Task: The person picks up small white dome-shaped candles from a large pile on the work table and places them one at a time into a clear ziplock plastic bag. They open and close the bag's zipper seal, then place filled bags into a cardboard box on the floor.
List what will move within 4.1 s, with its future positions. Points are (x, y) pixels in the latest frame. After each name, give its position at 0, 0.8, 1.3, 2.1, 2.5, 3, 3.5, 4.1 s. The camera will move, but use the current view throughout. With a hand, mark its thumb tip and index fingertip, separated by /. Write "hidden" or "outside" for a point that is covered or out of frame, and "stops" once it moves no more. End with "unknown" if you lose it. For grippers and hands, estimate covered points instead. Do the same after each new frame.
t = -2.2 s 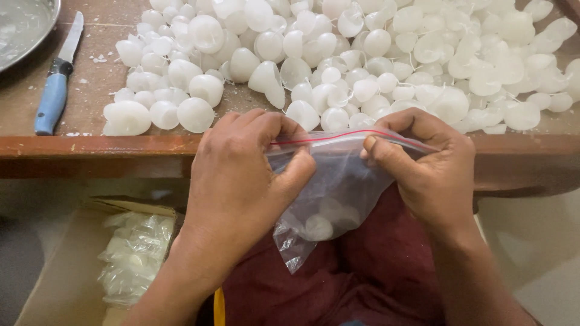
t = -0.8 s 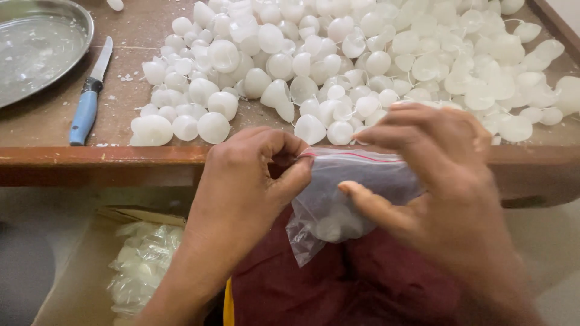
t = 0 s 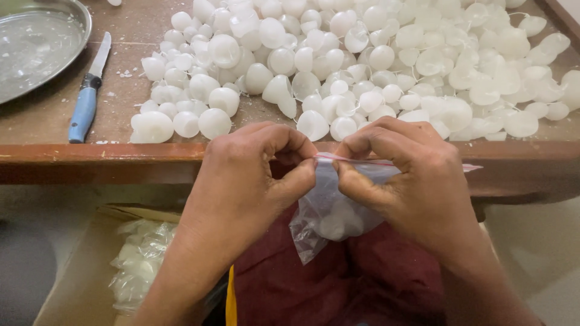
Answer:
red-zip plastic bag of white candles: (333, 201) (336, 203) (342, 204) (344, 206) (346, 208) (346, 208) (344, 209) (349, 207)
left hand: (308, 166)/(305, 157) (321, 166)/(312, 157) (317, 168)/(312, 158) (336, 174)/(325, 157) (330, 172)/(322, 159) (331, 172)/(322, 160) (332, 174)/(323, 162) (339, 171)/(328, 160)
right hand: (340, 167)/(346, 156) (354, 168)/(362, 152) (362, 171)/(364, 154) (362, 168)/(363, 156) (358, 172)/(360, 157) (359, 171)/(360, 158) (358, 172)/(356, 155) (371, 172)/(371, 159)

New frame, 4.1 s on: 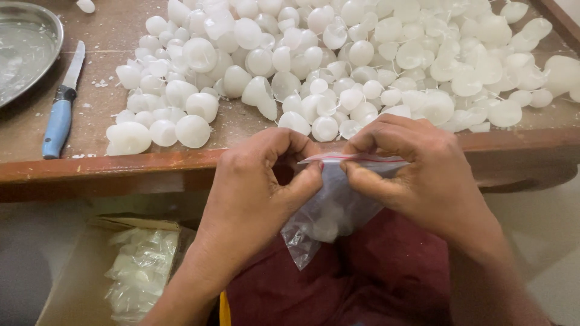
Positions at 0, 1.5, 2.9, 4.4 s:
red-zip plastic bag of white candles: (331, 205) (330, 206) (335, 203) (362, 208)
left hand: (318, 169)/(306, 158) (330, 174)/(322, 155) (326, 175)/(318, 160) (365, 170)/(354, 157)
right hand: (352, 167)/(352, 153) (356, 170)/(358, 157) (369, 173)/(370, 155) (394, 172)/(392, 154)

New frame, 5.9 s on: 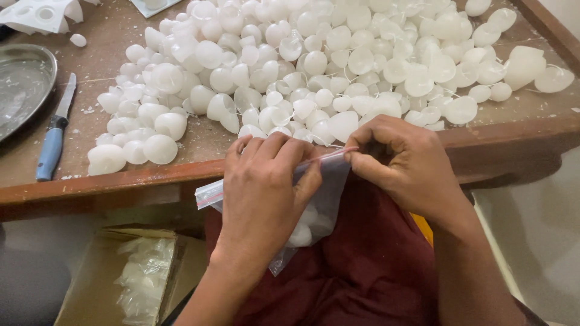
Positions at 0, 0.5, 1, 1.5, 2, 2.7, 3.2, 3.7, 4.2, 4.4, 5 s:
red-zip plastic bag of white candles: (313, 206) (279, 210) (230, 215) (277, 294) (301, 295) (238, 220) (268, 244) (251, 223) (261, 241) (261, 245) (247, 245)
left hand: (316, 165)/(303, 157) (206, 212)/(201, 208) (136, 199)/(142, 192) (217, 314)/(216, 310) (256, 305)/(265, 282) (194, 235)/(216, 237) (227, 254)/(237, 243) (219, 259)/(238, 242) (234, 271)/(232, 236) (228, 263)/(231, 240) (203, 261)/(209, 238)
right hand: (355, 158)/(353, 152) (367, 164)/(362, 161) (341, 194)/(341, 186) (347, 284)/(327, 257) (345, 287)/(331, 282) (273, 241)/(268, 230) (302, 229)/(295, 227) (295, 239)/(290, 218) (294, 230)/(287, 219) (300, 229)/(289, 218) (292, 226)/(286, 215)

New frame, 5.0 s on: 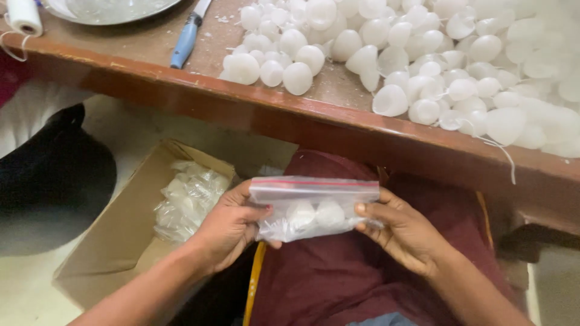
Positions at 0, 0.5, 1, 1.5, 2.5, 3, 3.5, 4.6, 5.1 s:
red-zip plastic bag of white candles: (313, 210) (203, 207) (147, 241) (182, 286) hidden hidden hidden hidden hidden
empty clear plastic bag: hidden hidden hidden hidden hidden hidden hidden (507, 53) (521, 47)
left hand: (271, 208)/(281, 189) (193, 259)/(160, 182) (149, 269)/(135, 264) (168, 289)/(158, 281) (361, 164)/(351, 159) (443, 48)/(445, 46) (441, 53)/(444, 50) (482, 58)/(476, 54) (482, 35)/(487, 49)
right hand: (361, 208)/(353, 196) (235, 188)/(231, 188) (223, 225)/(220, 223) (238, 218)/(233, 221) outside unknown

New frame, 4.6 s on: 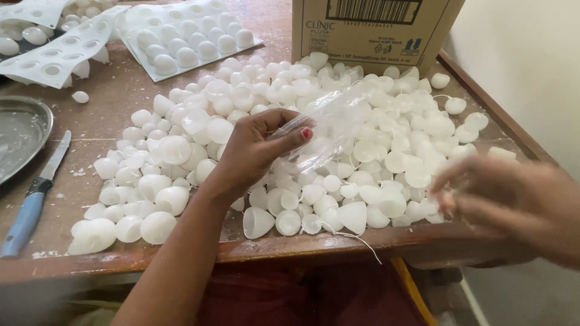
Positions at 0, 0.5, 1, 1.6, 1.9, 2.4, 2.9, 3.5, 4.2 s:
empty clear plastic bag: (328, 127) (335, 122) (329, 114) (309, 155) (300, 185) (324, 141) (322, 145) (325, 138) (326, 136)
left hand: (310, 136)/(311, 129) (303, 121)/(316, 124) (291, 110)/(313, 101) (266, 114)/(294, 93) (272, 106)/(286, 109) (258, 115)/(249, 101) (257, 100)/(257, 108) (267, 123)/(253, 100) (253, 106)/(244, 101)

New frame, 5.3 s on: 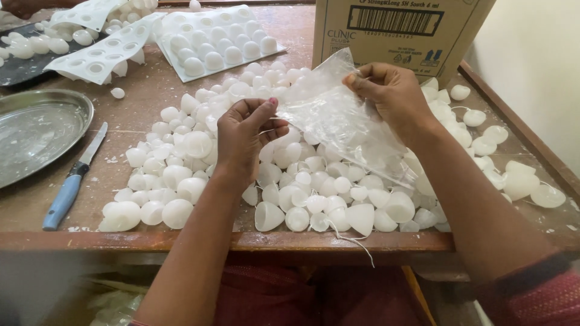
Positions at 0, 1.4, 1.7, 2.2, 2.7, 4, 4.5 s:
empty clear plastic bag: (344, 120) (318, 124) (328, 120) (310, 119) (316, 121) (293, 234) (258, 255)
left hand: (274, 102)/(274, 103) (250, 95)/(246, 99) (258, 102)/(252, 104) (256, 101)/(249, 105) (250, 97)/(247, 103) (339, 181)/(299, 140) (292, 214)/(260, 203)
right hand: (349, 80)/(351, 89) (384, 58)/(389, 52) (278, 175)/(256, 141) (354, 106)/(353, 92) (361, 93)/(364, 59) (318, 144)/(315, 128) (316, 154)/(323, 150)

